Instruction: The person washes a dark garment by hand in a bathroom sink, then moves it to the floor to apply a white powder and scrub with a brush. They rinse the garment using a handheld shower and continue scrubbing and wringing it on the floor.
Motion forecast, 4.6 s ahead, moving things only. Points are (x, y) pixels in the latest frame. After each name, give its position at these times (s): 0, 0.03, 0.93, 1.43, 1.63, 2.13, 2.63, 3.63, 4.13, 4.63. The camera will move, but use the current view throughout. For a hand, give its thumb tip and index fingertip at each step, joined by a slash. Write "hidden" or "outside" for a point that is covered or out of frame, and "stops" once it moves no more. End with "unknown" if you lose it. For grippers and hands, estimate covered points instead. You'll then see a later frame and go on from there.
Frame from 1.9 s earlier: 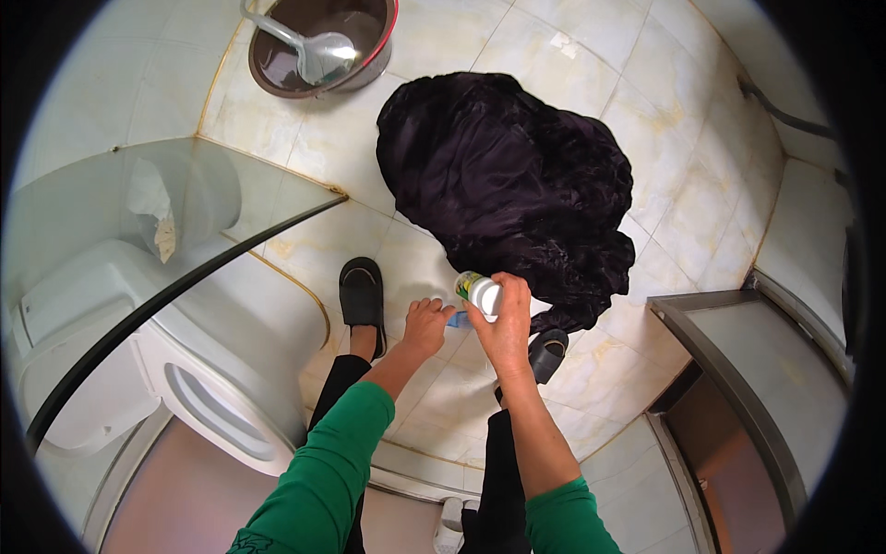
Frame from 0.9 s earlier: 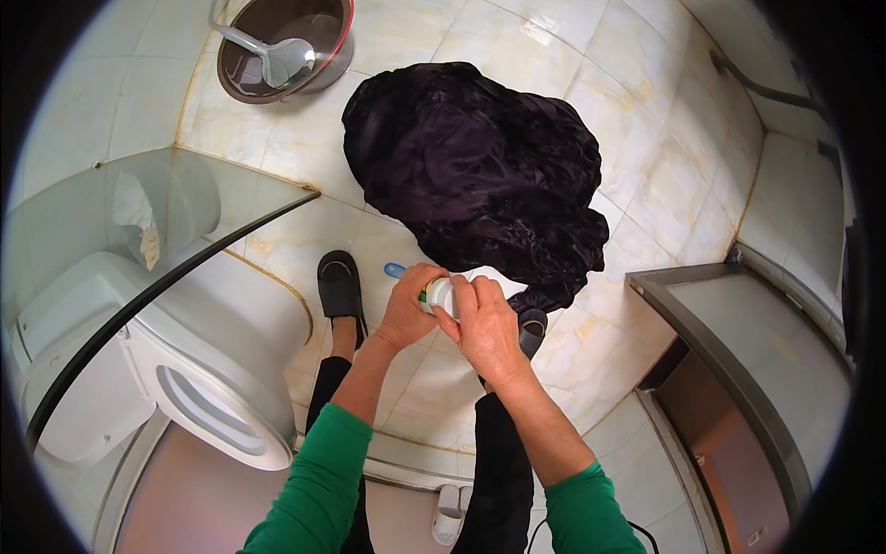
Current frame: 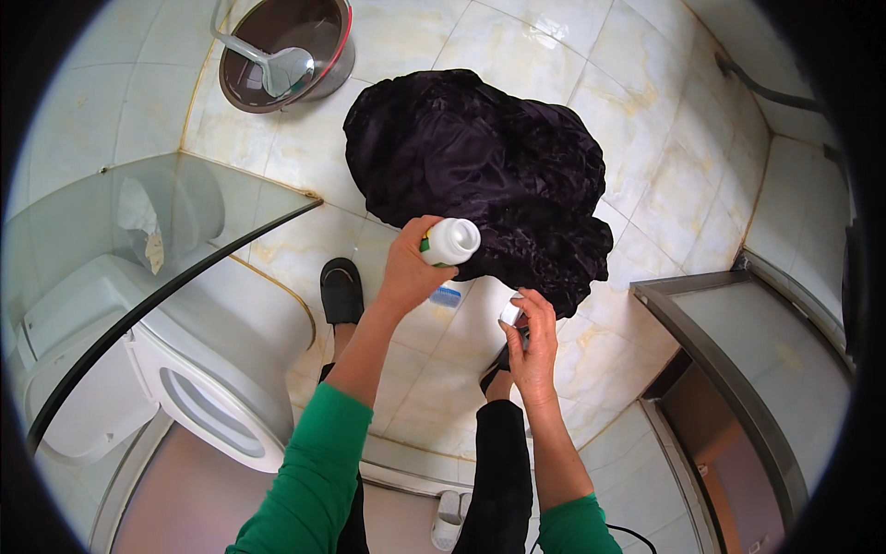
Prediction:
white powder bottle with green label: (447, 242) (451, 241) (426, 237) (436, 244) (435, 253) (469, 290) (480, 317) (640, 222) (634, 225) (634, 225)
white bottle cap: (511, 313) (509, 313) (495, 320) (496, 319) (501, 319) (489, 300) (498, 327) (655, 228) (646, 230) (646, 230)
left hand: (450, 270)/(442, 228) (453, 270)/(446, 228) (444, 267)/(429, 226) (449, 272)/(436, 232) (447, 281)/(435, 239) (476, 300)/(481, 270) (467, 313)/(480, 294) (406, 241)/(396, 229) (412, 243)/(409, 240) (414, 187)/(392, 177)
right hand: (507, 324)/(515, 301) (504, 325)/(513, 302) (490, 334)/(497, 308) (492, 330)/(499, 306) (494, 329)/(502, 304) (488, 318)/(488, 287) (491, 309)/(510, 314) (643, 226)/(666, 220) (572, 243)/(580, 230) (497, 215)/(520, 183)

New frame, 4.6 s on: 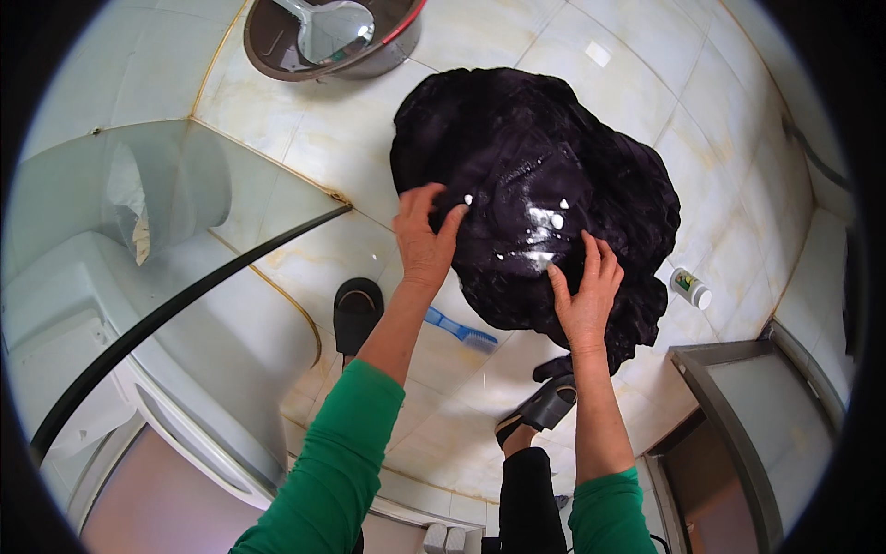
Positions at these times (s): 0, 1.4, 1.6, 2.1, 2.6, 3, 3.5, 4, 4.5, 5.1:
dark purple garment: (534, 208) (483, 237) (492, 246) stops
left hand: (457, 213)/(431, 196) (405, 282)/(396, 255) (433, 337)/(420, 305) (526, 491)/(524, 465) outside/(481, 536) (283, 531)/(283, 509) (133, 526)/(110, 475) unknown
right hand: (552, 267)/(587, 234) (489, 262)/(509, 236) (533, 341)/(549, 317) (655, 428)/(652, 412) (747, 441)/(743, 426) (691, 498)/(690, 481) (742, 540)/(746, 513) unknown

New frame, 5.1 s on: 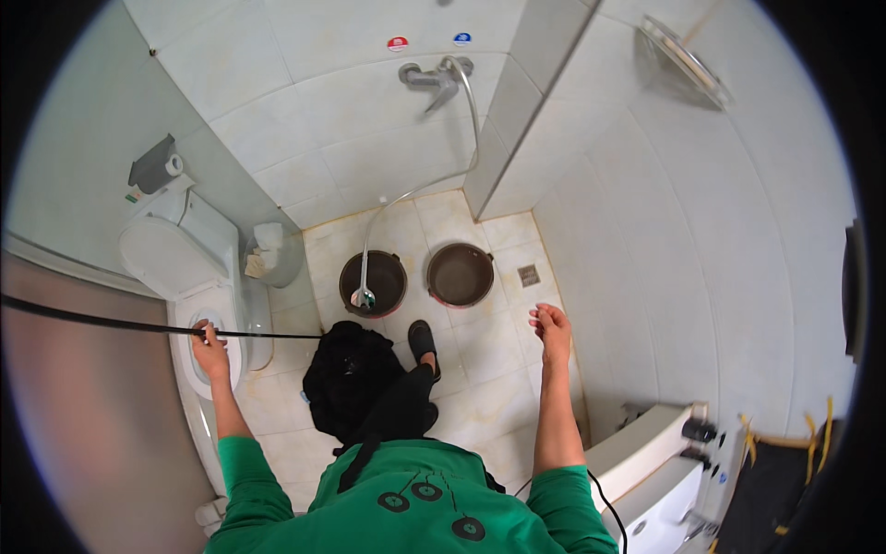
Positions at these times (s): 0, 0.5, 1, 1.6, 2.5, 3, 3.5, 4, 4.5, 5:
white powder bottle with green label: (423, 457) (423, 457) (423, 457) (423, 457) (423, 457) (423, 457) (440, 464) (435, 464) stops
white bottle cap: (424, 462) (424, 462) (424, 462) (424, 462) (424, 462) (434, 465) (444, 468) (440, 470) stops
dark purple garment: (353, 377) (353, 377) (353, 377) (353, 377) (353, 377) (353, 377) (360, 391) (362, 385) (381, 370) (390, 368)
left hand: (209, 325)/(206, 321) (212, 354)/(204, 353) (375, 410)/(355, 417) (440, 430)/(432, 435) (456, 460)/(454, 465) (427, 449)/(410, 464) (452, 462)/(435, 473) (390, 429)/(368, 440) (435, 392)/(429, 395) (449, 384)/(449, 390)
right hand: (540, 310)/(536, 307) (458, 141)/(460, 141) (452, 104)/(448, 108) (455, 92)/(453, 101) (403, 333)/(403, 330) (395, 370)/(388, 358) (365, 389)/(354, 372) (413, 364)/(401, 364) (408, 339)/(398, 337) (419, 360)/(409, 358)

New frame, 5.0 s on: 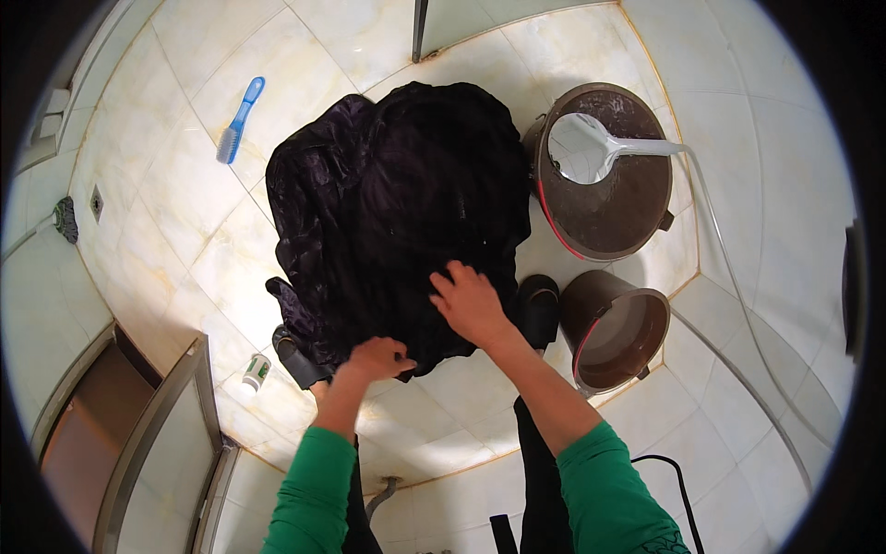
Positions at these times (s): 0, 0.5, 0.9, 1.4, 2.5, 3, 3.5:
dark purple garment: (397, 226) (400, 234) (400, 249) (391, 182) (379, 186) (376, 209) (365, 201)
left hand: (411, 364)/(398, 361) (432, 153)/(395, 106) (435, 295)/(416, 248) (409, 148)/(383, 113) (423, 89)/(413, 64) (397, 237)/(389, 205) (399, 193)/(392, 145)
right hand: (441, 296)/(437, 273) (443, 129)/(469, 111) (427, 252)/(444, 226) (431, 62)/(453, 50) (472, 64)/(496, 68) (414, 185)/(428, 187) (455, 129)/(486, 131)

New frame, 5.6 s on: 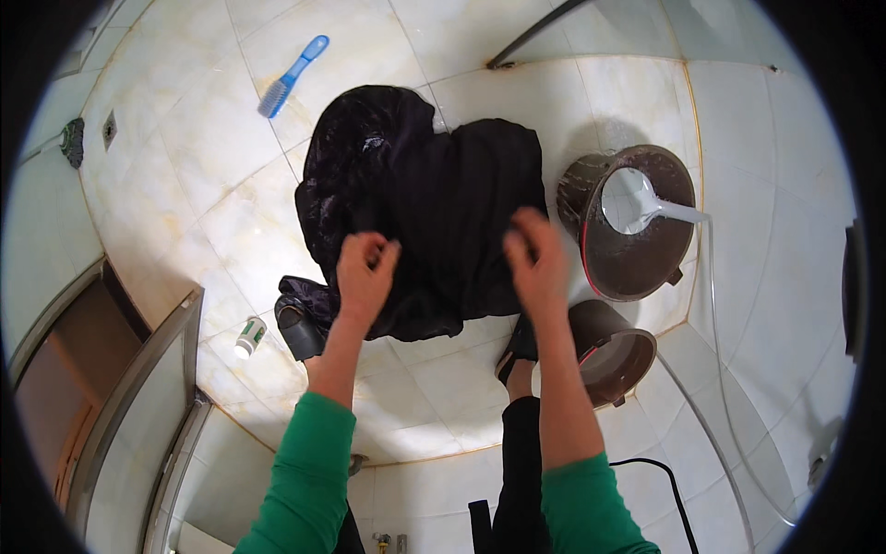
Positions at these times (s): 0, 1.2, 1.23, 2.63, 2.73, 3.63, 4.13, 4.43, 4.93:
small brown bucket with red handle: (612, 355) (612, 355) (612, 355) (612, 355) (612, 355) (612, 355) (612, 361) (622, 355) (643, 344)
left hand: (398, 245)/(385, 241) (355, 178)/(327, 153) (377, 186)/(347, 155) (408, 277)/(415, 217) (408, 273)/(414, 216) (405, 272)/(400, 245) (401, 273)/(398, 243) (400, 273)/(398, 244) (415, 273)/(402, 244)
right hand: (509, 243)/(521, 224) (539, 251)/(571, 219) (551, 260)/(582, 233) (474, 278)/(516, 252) (471, 274)/(508, 257) (500, 343)/(518, 329) (575, 358)/(592, 349) (594, 351)/(609, 343) (620, 345)/(637, 335)

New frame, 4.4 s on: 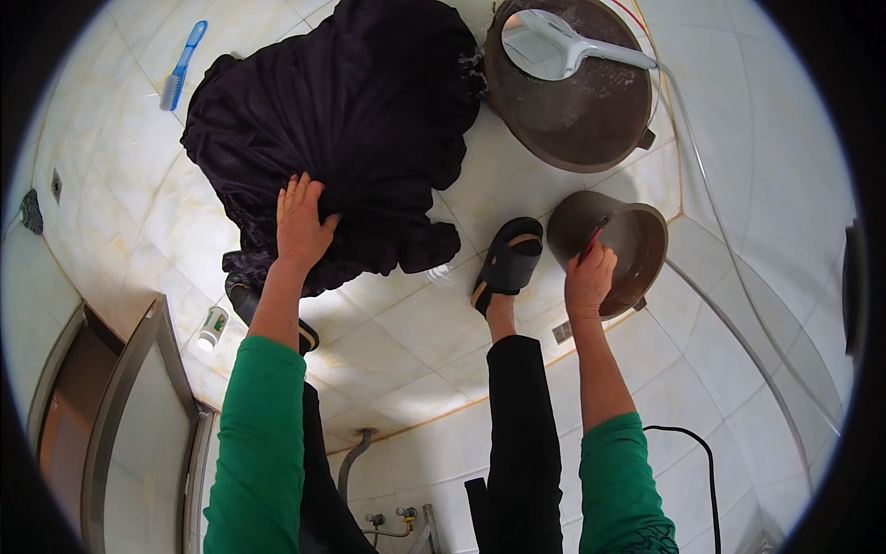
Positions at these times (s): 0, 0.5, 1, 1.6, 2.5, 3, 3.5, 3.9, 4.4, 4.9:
dark purple garment: (336, 143) (336, 143) (331, 145) (339, 187) (372, 210) (373, 214) (354, 188) (353, 175) (353, 176) (363, 182)
small brown bucket with red handle: (612, 252) (636, 238) stops
left hand: (332, 216)/(320, 186) (346, 210)/(324, 185) (366, 222)/(356, 211) (456, 397)/(454, 384) (310, 279)/(280, 277) (272, 228)/(253, 189) (231, 205)/(208, 155) (314, 184)/(245, 152) (298, 192)/(293, 161) (328, 166)/(315, 129)
right hand: (579, 255)/(594, 242) (610, 246)/(627, 230) (612, 244)/(628, 231) (395, 176)/(433, 156) (485, 160)/(531, 151) (486, 258)/(501, 231) (479, 282)/(501, 265) (452, 199)/(478, 187) (483, 276)/(496, 264) (349, 63)/(376, 26)

